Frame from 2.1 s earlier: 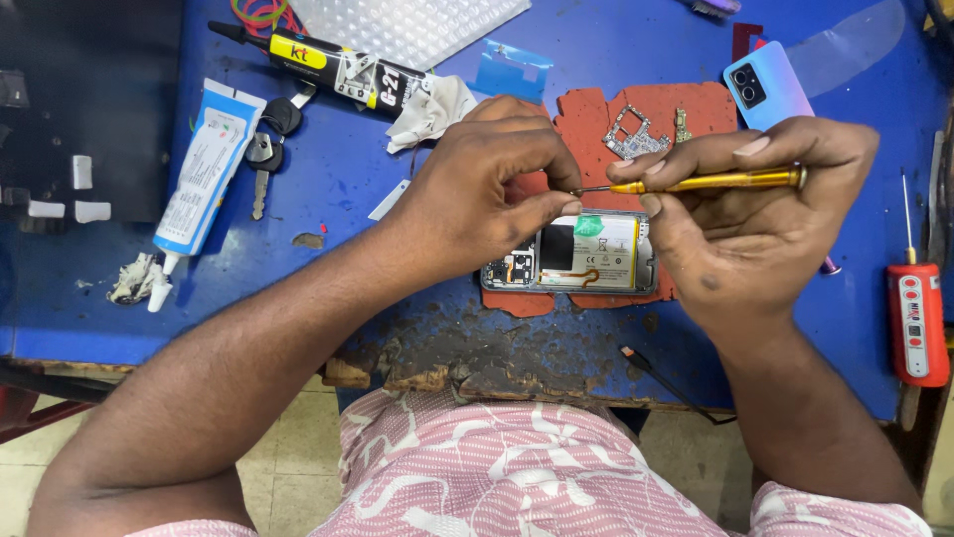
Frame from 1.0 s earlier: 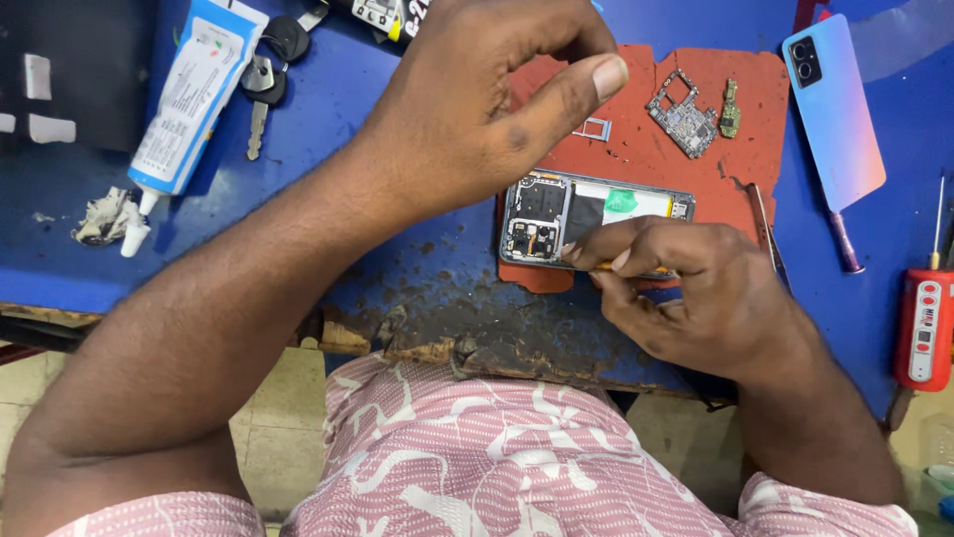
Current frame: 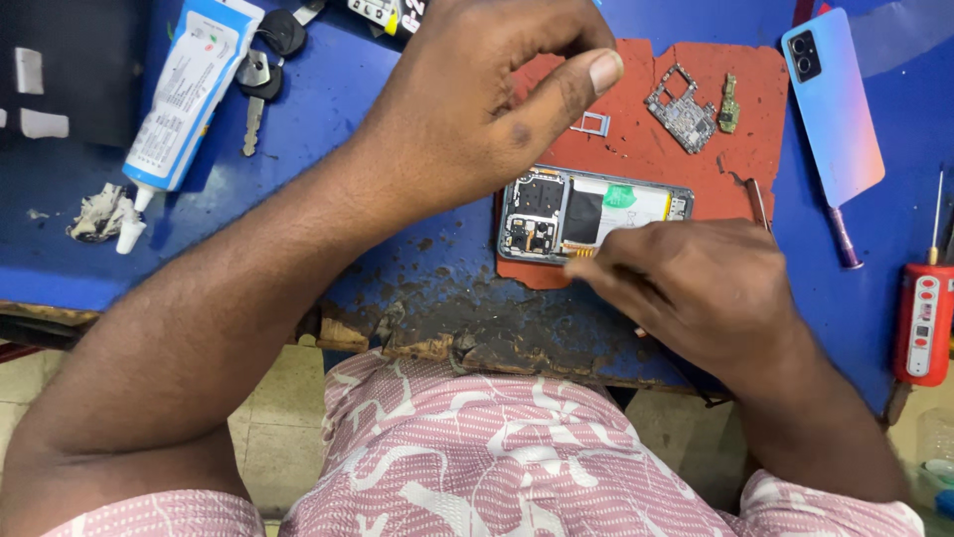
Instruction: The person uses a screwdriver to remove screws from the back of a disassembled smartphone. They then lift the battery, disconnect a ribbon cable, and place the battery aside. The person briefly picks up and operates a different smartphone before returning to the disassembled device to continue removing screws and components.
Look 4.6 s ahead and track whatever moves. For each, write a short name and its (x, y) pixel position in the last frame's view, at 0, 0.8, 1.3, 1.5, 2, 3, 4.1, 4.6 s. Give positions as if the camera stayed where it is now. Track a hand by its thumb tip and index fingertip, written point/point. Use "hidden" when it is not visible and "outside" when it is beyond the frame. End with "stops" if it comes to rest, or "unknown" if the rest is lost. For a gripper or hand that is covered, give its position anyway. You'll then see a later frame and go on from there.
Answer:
gold precision screwdriver: (590, 255) hidden hidden hidden (781, 105) (788, 136) (891, 221) (784, 277)
left hand: (604, 65)/(593, 69) (610, 65)/(613, 60) (617, 78)/(607, 80) (616, 78)/(613, 76) (620, 84)/(622, 90) (622, 169)/(613, 136) (597, 247)/(648, 133) (576, 259)/(643, 152)
right hand: (576, 272)/(599, 251) (589, 287)/(601, 265) (595, 316)/(596, 296) (591, 314)/(583, 286) (740, 117)/(820, 79) (746, 153)/(861, 120) (811, 206)/(912, 176) (756, 270)/(820, 277)

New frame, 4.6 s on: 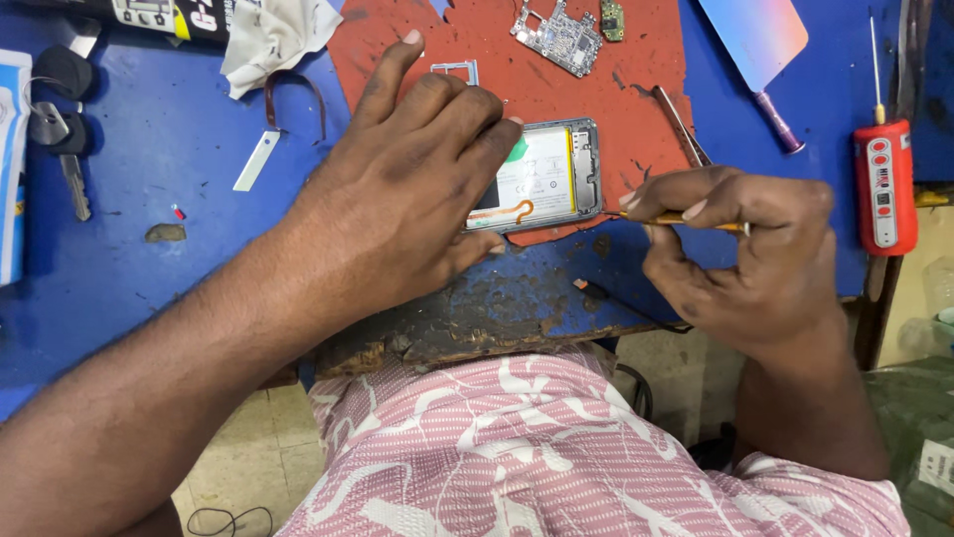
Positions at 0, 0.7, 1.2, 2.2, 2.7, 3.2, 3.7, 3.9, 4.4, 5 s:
gold precision screwdriver: (678, 219) (674, 219) (681, 214) (671, 212) (657, 223) (747, 116) (593, 68) (613, 67) outside (614, 14)
left hand: (480, 250)/(508, 125) (483, 257)/(511, 131) (492, 259)/(513, 130) (494, 253)/(511, 130) (494, 255)/(514, 132) (476, 135)/(472, 50) (378, 25)/outside (385, 29)/(402, 14) outside outside
right hand: (654, 216)/(707, 213) (644, 208)/(702, 200) (631, 213)/(689, 176) (624, 222)/(665, 192) (623, 225)/(657, 203) (697, 120)/(768, 74) (572, 87)/(618, 36) (587, 88)/(645, 36) (535, 8)/outside (593, 41)/outside

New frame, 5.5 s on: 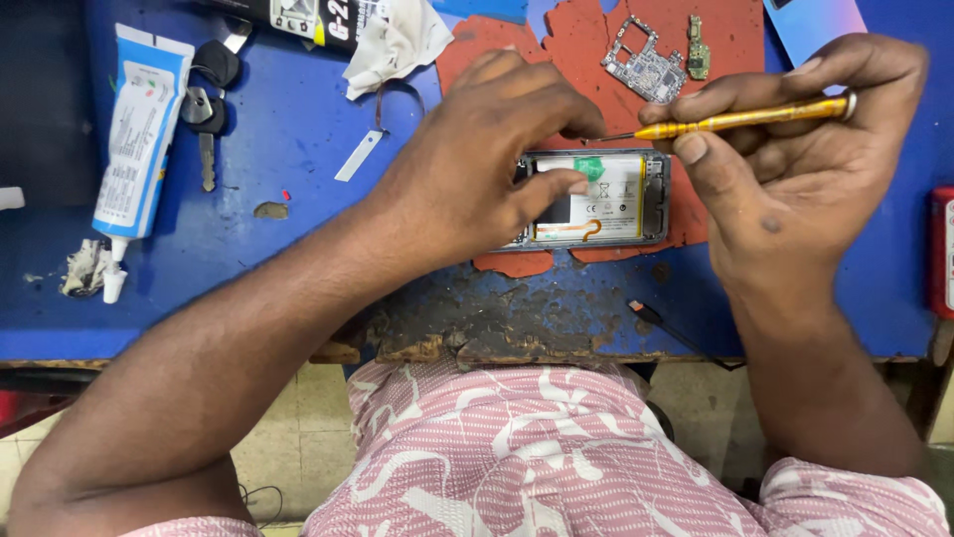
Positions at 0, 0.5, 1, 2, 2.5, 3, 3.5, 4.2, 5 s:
gold precision screwdriver: (727, 121) (731, 133) (724, 146) (754, 196) (742, 196) (724, 187) (705, 181) (706, 186) (690, 188)
left hand: (574, 185)/(585, 131) (584, 165)/(568, 151) (579, 167)/(561, 153) (455, 95)/(458, 97) (465, 89)/(468, 91) (477, 89)/(482, 93) (538, 127)/(538, 117) (531, 120)/(534, 117) (552, 110)/(554, 84)
right hand: (691, 134)/(797, 102) (694, 152)/(796, 121) (683, 160)/(776, 139) (722, 197)/(805, 174) (707, 191)/(780, 169) (680, 188)/(737, 166) (653, 195)/(698, 159) (660, 197)/(701, 167) (646, 185)/(685, 155)

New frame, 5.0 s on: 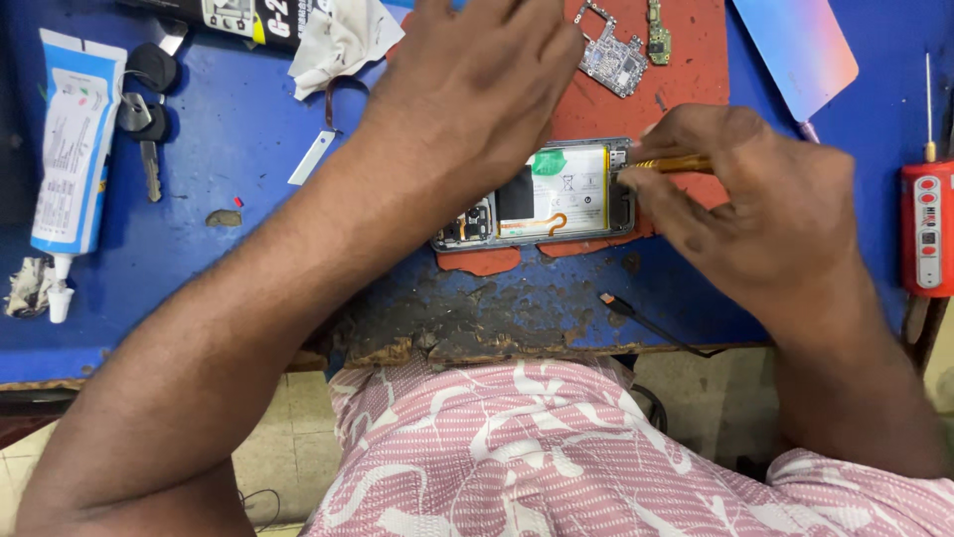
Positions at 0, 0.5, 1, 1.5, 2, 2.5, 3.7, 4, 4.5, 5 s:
gold precision screwdriver: (674, 164) (674, 156) (733, 8) (779, 42) (703, 115) (691, 116) (584, 150) (574, 145) hidden hidden
left hand: (532, 93)/(533, 66) (536, 93)/(529, 87) (506, 2)/outside (525, 81)/(507, 74) (547, 105)/(511, 89) (541, 99)/(512, 81) outside/(466, 16) outside/(474, 12) outside outside/(477, 12)
right hand: (630, 164)/(668, 130) (632, 157)/(669, 122) (782, 30)/(754, 19) (715, 40)/(732, 19) (651, 120)/(735, 64) (642, 122)/(728, 86) (555, 152)/(599, 125) (540, 150)/(582, 112) (520, 167)/(537, 131) (518, 163)/(526, 136)

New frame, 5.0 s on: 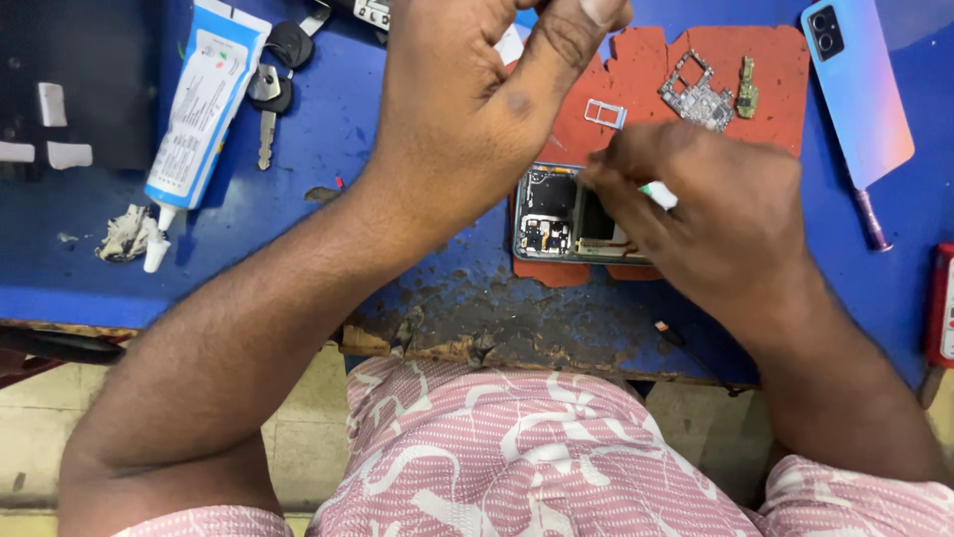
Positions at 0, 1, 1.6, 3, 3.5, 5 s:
gold precision screwdriver: hidden (779, 94) (798, 105) (822, 120) (811, 118) (556, 229)
left hand: outside/(597, 33) (558, 130)/(571, 126) (610, 149)/(631, 105) (650, 137)/(616, 121) (649, 154)/(606, 126) (553, 7)/(593, 13)
right hand: (592, 184)/(609, 159) (744, 121)/(823, 72) (750, 123)/(856, 86) (758, 114)/(794, 96) (741, 117)/(770, 105) (544, 257)/(560, 250)

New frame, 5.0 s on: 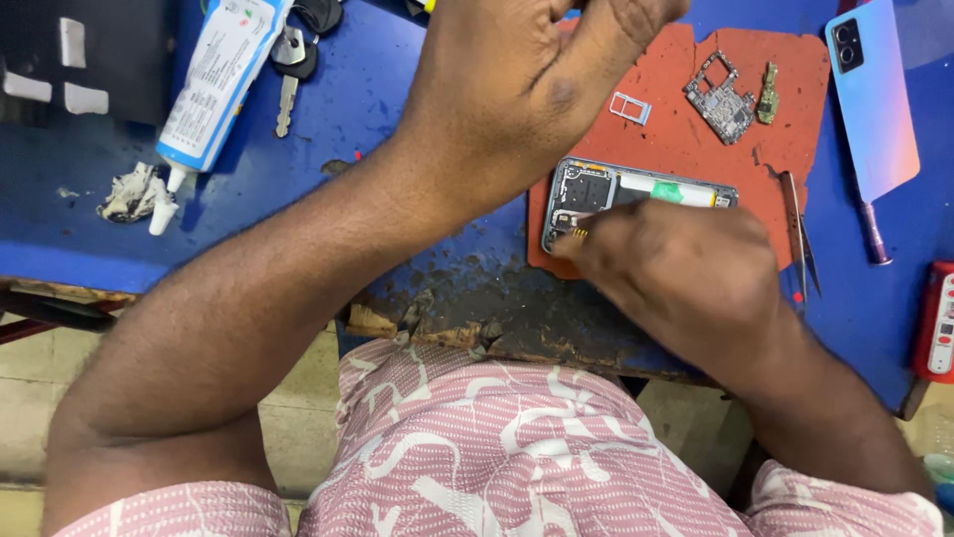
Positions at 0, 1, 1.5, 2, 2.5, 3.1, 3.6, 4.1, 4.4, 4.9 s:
gold precision screwdriver: (584, 236) (749, 168) (854, 124) (853, 105) (883, 159) (851, 168) (848, 142) (648, 246) (622, 248) hidden
left hand: (629, 4)/(658, 14) (645, 25)/(628, 32) (585, 54)/(589, 52) (615, 58)/(617, 38) (689, 81)/(681, 95) (685, 94)/(675, 105) (676, 37)/(685, 90) outside/(574, 4) outside/(533, 33) outside/(605, 4)
right hand: (568, 264)/(589, 259) (569, 278)/(557, 255) (780, 130)/(896, 88) (785, 100)/(897, 74) (811, 146)/(945, 137) (789, 152)/(928, 145) (785, 144)/(910, 129) (614, 254)/(648, 248) (606, 255)/(644, 247) (595, 269)/(614, 250)

